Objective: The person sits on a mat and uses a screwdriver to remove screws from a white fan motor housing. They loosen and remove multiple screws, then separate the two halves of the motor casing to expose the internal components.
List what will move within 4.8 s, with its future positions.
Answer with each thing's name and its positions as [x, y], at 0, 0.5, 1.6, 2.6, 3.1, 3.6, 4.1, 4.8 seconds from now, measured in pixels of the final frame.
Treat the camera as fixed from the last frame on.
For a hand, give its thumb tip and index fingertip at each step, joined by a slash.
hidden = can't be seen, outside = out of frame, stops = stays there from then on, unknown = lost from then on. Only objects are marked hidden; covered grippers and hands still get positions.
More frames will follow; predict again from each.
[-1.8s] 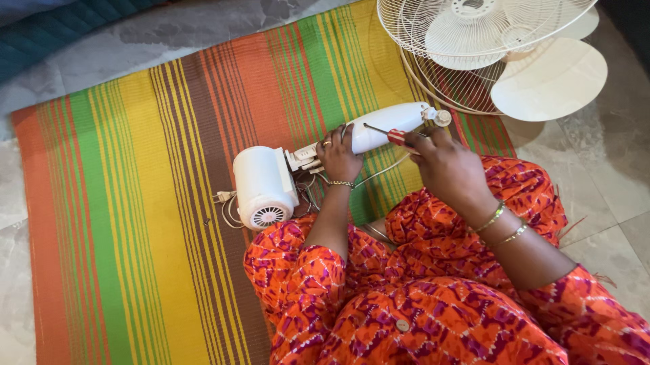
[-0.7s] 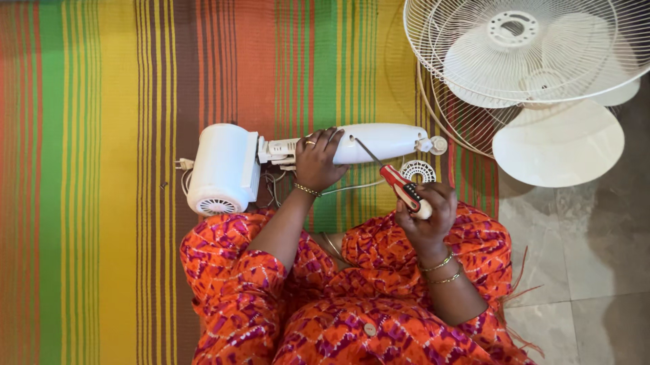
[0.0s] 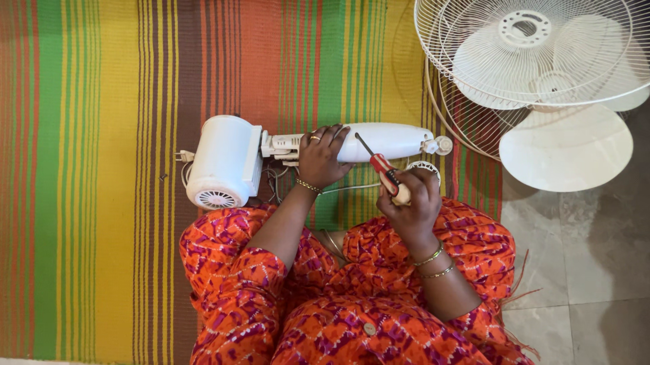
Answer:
screwdriver with stars-and-stripes handle: [383, 168] [377, 167] [365, 166] [373, 170] [372, 169] [381, 169] [424, 156] [436, 135]
small metal screw: hidden hidden hidden hidden hidden [347, 132] [346, 134] [362, 128]
left hand: [353, 164]/[346, 128] [352, 164]/[345, 128] [350, 165]/[343, 127] [351, 163]/[344, 127] [349, 165]/[344, 127] [350, 165]/[343, 127] [350, 166]/[343, 129] [357, 144]/[352, 123]
right hand: [385, 183]/[400, 173] [377, 182]/[391, 172] [365, 182]/[378, 175] [365, 198]/[398, 178] [363, 185]/[391, 168] [388, 190]/[403, 171] [446, 174]/[475, 154] [478, 144]/[472, 138]

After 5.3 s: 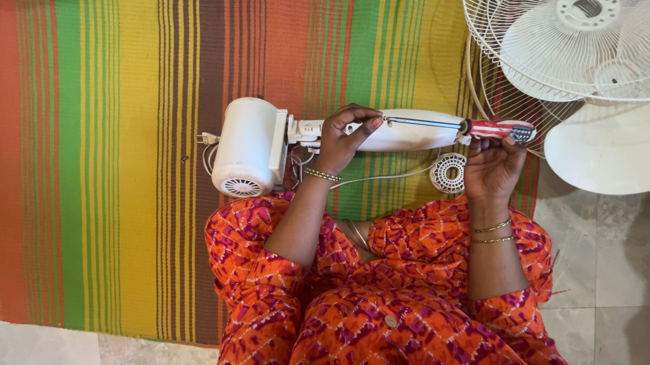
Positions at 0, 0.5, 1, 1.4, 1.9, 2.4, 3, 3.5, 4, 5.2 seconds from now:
screwdriver with stars-and-stripes handle: [465, 127] [464, 127] [465, 127] [463, 128] [448, 126] [456, 120] [467, 116] [470, 117] [470, 117] [467, 121]
small metal screw: [384, 118] [381, 117] [376, 116] [358, 112] [358, 106] [116, 111] hidden hidden hidden hidden
left hand: [379, 123]/[379, 116] [377, 122]/[377, 118] [371, 119]/[372, 117] [350, 111]/[353, 117] [350, 108]/[355, 105] [126, 124]/[115, 116] [197, 150]/[195, 150] [202, 150]/[197, 150] [208, 149]/[205, 149] [214, 144]/[210, 142]
right hand: [508, 137]/[505, 129] [509, 137]/[505, 129] [509, 137]/[506, 128] [508, 138]/[504, 129] [491, 128]/[483, 125] [493, 113]/[484, 114] [513, 110]/[489, 106] stops

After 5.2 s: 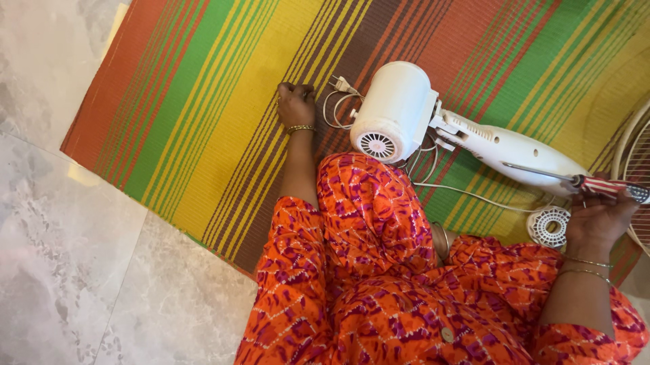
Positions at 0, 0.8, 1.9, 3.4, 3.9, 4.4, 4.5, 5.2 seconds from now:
screwdriver with stars-and-stripes handle: [578, 181] [581, 183] [583, 182] [627, 202] [623, 231] [620, 221] [617, 221] [591, 203]
white fan motor housing with neck: [472, 137] [472, 137] [472, 137] [467, 127] [467, 113] stops
left hand: [313, 94]/[310, 90] [298, 86]/[296, 87] [309, 94]/[300, 95] [500, 158]/[500, 114] [498, 152]/[528, 114] [496, 158]/[527, 114] stops
right hand: [638, 192]/[617, 177] [642, 191]/[615, 178] [644, 194]/[621, 178] outside [623, 245]/outside [614, 238]/outside [605, 236]/outside [564, 208]/[620, 207]

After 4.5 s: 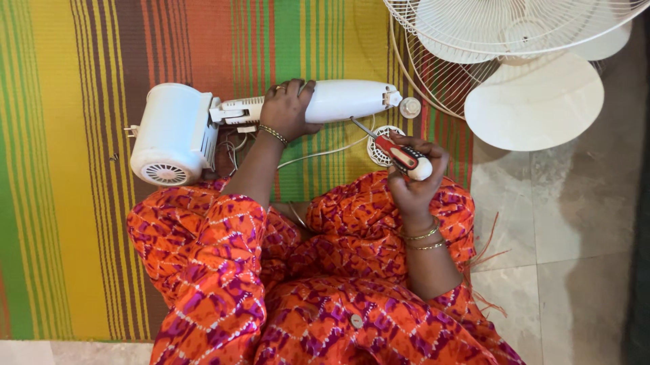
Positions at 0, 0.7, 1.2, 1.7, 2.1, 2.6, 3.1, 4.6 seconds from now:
screwdriver with stars-and-stripes handle: [391, 148] [365, 144] [367, 137] [363, 141] [363, 133] [358, 136] [359, 126] [351, 144]
right hand: [393, 164]/[419, 148] [355, 157]/[381, 138] [360, 150]/[385, 131] [355, 152]/[380, 137] [365, 149]/[376, 122] [359, 151]/[378, 129] [361, 133]/[375, 117] [365, 167]/[361, 143]

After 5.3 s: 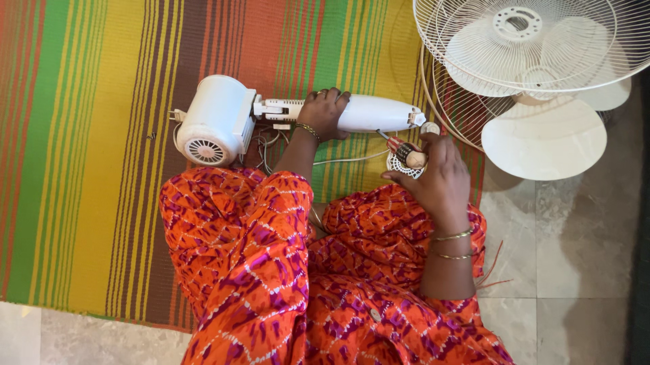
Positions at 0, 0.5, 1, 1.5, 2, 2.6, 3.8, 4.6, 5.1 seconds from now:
right hand: [388, 174]/[425, 144] [401, 167]/[408, 144] [399, 165]/[399, 150] [398, 167]/[408, 145] [393, 166]/[408, 151] [402, 165]/[410, 148] [399, 167]/[416, 132] [392, 160]/[436, 131] [403, 159]/[425, 134]

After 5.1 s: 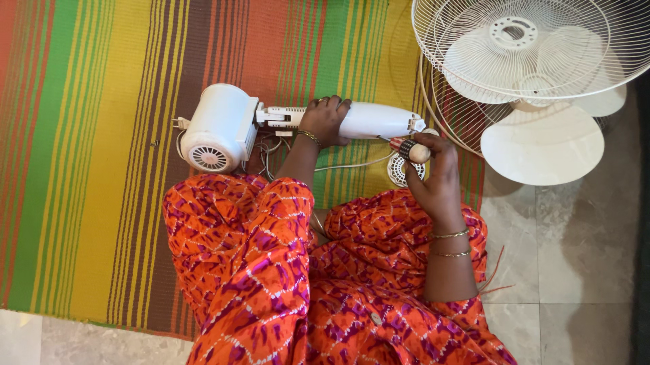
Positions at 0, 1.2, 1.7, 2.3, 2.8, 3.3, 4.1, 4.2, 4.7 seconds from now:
right hand: [403, 164]/[425, 140] [398, 169]/[402, 158] [403, 161]/[408, 149] [414, 169]/[417, 149] [413, 164]/[420, 148] [410, 165]/[410, 159] [398, 163]/[429, 142] [406, 164]/[423, 147] [405, 164]/[436, 143]

